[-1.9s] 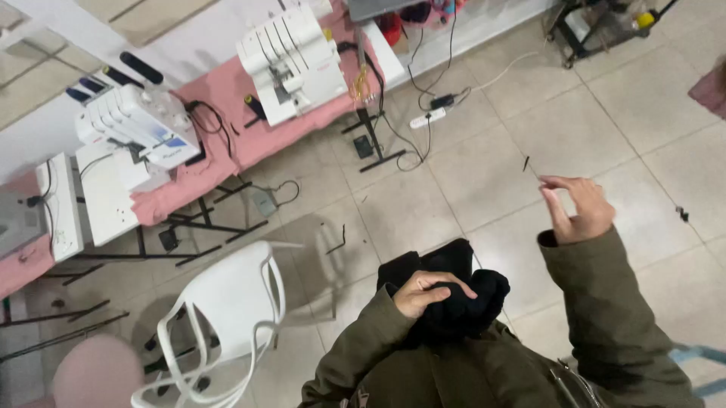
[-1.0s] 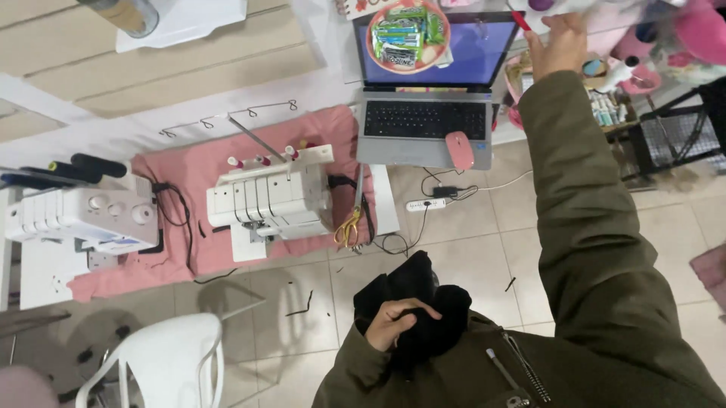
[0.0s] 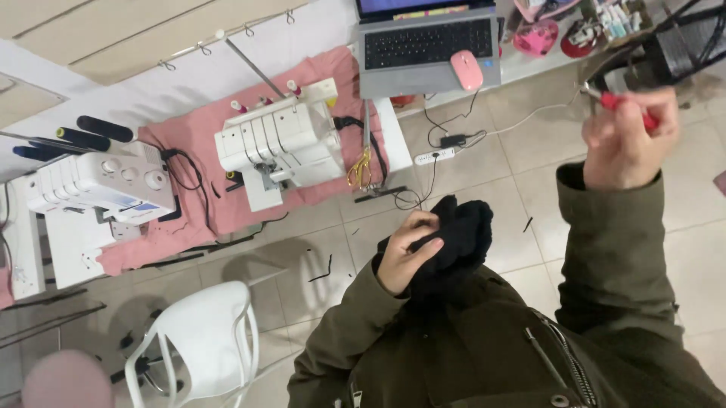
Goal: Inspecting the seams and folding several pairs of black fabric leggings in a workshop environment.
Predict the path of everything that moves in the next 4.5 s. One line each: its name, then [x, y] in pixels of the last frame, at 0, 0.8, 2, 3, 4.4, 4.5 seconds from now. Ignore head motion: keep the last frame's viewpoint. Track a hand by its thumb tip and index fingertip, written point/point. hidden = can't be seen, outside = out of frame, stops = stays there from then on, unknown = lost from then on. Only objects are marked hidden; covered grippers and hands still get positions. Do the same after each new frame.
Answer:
black leggings: [451, 244] outside outside outside outside outside
red seam ripper: [618, 105] outside outside outside outside outside
left hand: [440, 243]/[440, 236] outside outside outside outside outside
right hand: [631, 108]/[626, 120] outside outside outside outside outside

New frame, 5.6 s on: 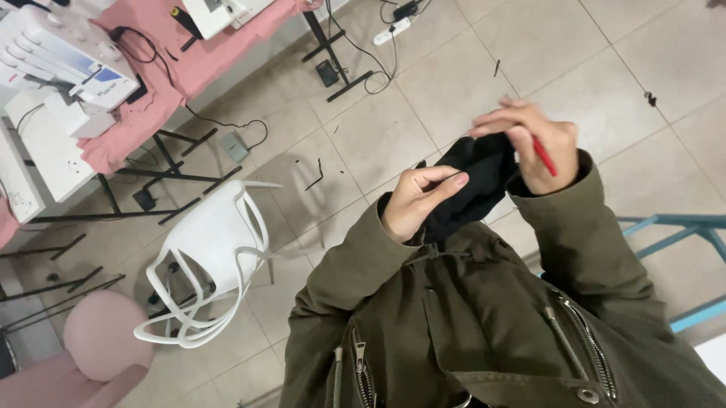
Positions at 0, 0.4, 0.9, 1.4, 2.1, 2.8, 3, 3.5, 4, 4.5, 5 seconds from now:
black leggings: [476, 181] [454, 295] [479, 403] outside outside outside outside outside outside outside outside
red seam ripper: [541, 152] [516, 287] outside outside outside stops
left hand: [461, 180]/[470, 186] [439, 300]/[446, 301] [466, 396]/[468, 394] outside outside outside outside outside outside outside outside
right hand: [508, 116]/[485, 120] [503, 249]/[490, 264] [544, 374]/[534, 373] outside outside outside outside outside outside outside outside

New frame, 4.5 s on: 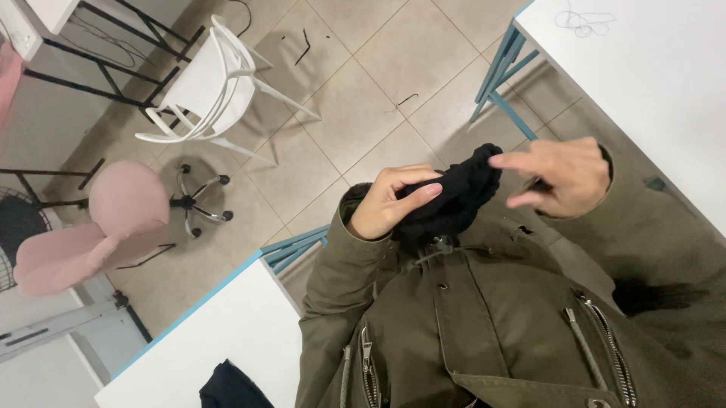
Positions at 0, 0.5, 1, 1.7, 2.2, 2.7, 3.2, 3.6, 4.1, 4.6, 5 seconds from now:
black leggings: [456, 198] [484, 183] [522, 149] [470, 133] [464, 181] [411, 212] [409, 200] [416, 217] [423, 178] [428, 214] [443, 225]
blue thread snips: [533, 184] [687, 146] [703, 136] stops
left hand: [437, 189]/[446, 192] [462, 172]/[476, 169] [520, 149]/[517, 134] [542, 166]/[520, 167] [556, 287]/[567, 284] [380, 216]/[382, 207] [380, 216]/[367, 208] [479, 248]/[480, 231] [437, 221]/[422, 218] [410, 226]/[389, 226] [427, 261]/[419, 269]
right hand: [498, 211]/[498, 173] [683, 154]/[699, 146] [549, 165]/[531, 158] [448, 218]/[432, 214] [425, 277]/[407, 270] [416, 298]/[395, 289] [478, 195]/[472, 179] [433, 199]/[432, 196] [423, 189]/[429, 186] [379, 197]/[400, 190] [338, 206]/[376, 194]

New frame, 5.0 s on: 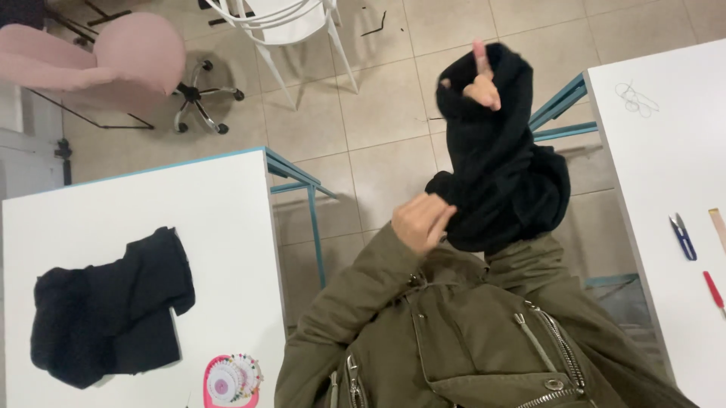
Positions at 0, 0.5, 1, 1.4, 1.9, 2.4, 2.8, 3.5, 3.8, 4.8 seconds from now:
black leggings: [499, 170] [420, 167] [458, 169] [426, 197] [413, 205] [424, 192] [426, 180] [422, 154] [439, 139] [453, 102]
left hand: [452, 210]/[441, 214] [377, 139]/[378, 134] [341, 147]/[344, 136] [444, 185]/[443, 179] [361, 172]/[346, 181] [384, 174]/[376, 178] [356, 138]/[348, 143] [322, 116]/[319, 135] [404, 156]/[388, 134] [389, 117]/[374, 106]
right hand: [435, 96]/[469, 105] [406, 172]/[396, 169] [581, 169]/[594, 166] [448, 172]/[436, 137] [471, 180]/[467, 183] [463, 171]/[458, 155] [486, 160]/[488, 152] [510, 122]/[522, 107] [469, 134]/[481, 113] [528, 87]/[546, 62]

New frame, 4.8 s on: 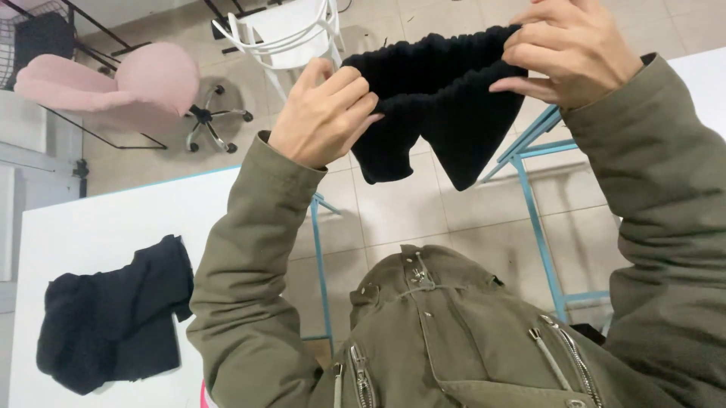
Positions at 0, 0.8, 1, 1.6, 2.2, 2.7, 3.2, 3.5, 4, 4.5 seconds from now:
black leggings: [433, 104] [412, 115] [420, 121] [426, 109] [427, 117] [472, 143] [450, 129] [421, 140] [341, 213] [357, 210]
left hand: [376, 119]/[361, 108] [312, 101]/[297, 105] [346, 102]/[345, 104] [342, 76]/[362, 49] [333, 88]/[324, 50] [447, 143]/[437, 103] [473, 95]/[476, 75] [396, 111]/[397, 91] [307, 199]/[280, 186] [328, 222]/[292, 207]
right hand: [503, 90]/[515, 66] [574, 77]/[564, 68] [500, 99]/[506, 83] [493, 76]/[507, 48] [528, 57]/[535, 36] [503, 91]/[503, 71] [463, 173]/[442, 169] [459, 160]/[416, 155] [400, 199]/[378, 195] [401, 194]/[399, 192]

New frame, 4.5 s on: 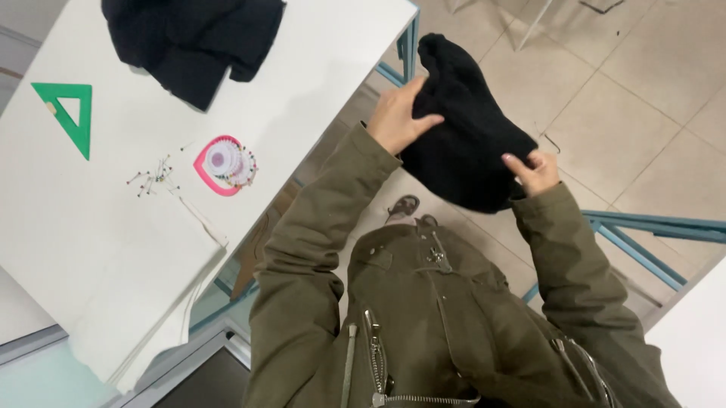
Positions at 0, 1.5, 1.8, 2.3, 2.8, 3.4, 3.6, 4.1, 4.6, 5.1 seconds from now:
black leggings: [465, 134] [333, 61] [332, 61] [341, 11] [338, 17] [360, 22] [365, 19] [353, 48] [343, 15] [334, 52]
left hand: [440, 119]/[424, 75] [275, 119]/[260, 120] [282, 138]/[261, 139] outside outside outside outside [327, 64]/[305, 34] [300, 55]/[272, 34] [258, 125]/[253, 115]
right hand: [507, 158]/[507, 154] outside outside [399, 8]/outside [406, 8]/outside [423, 6]/[422, 4] outside outside outside outside

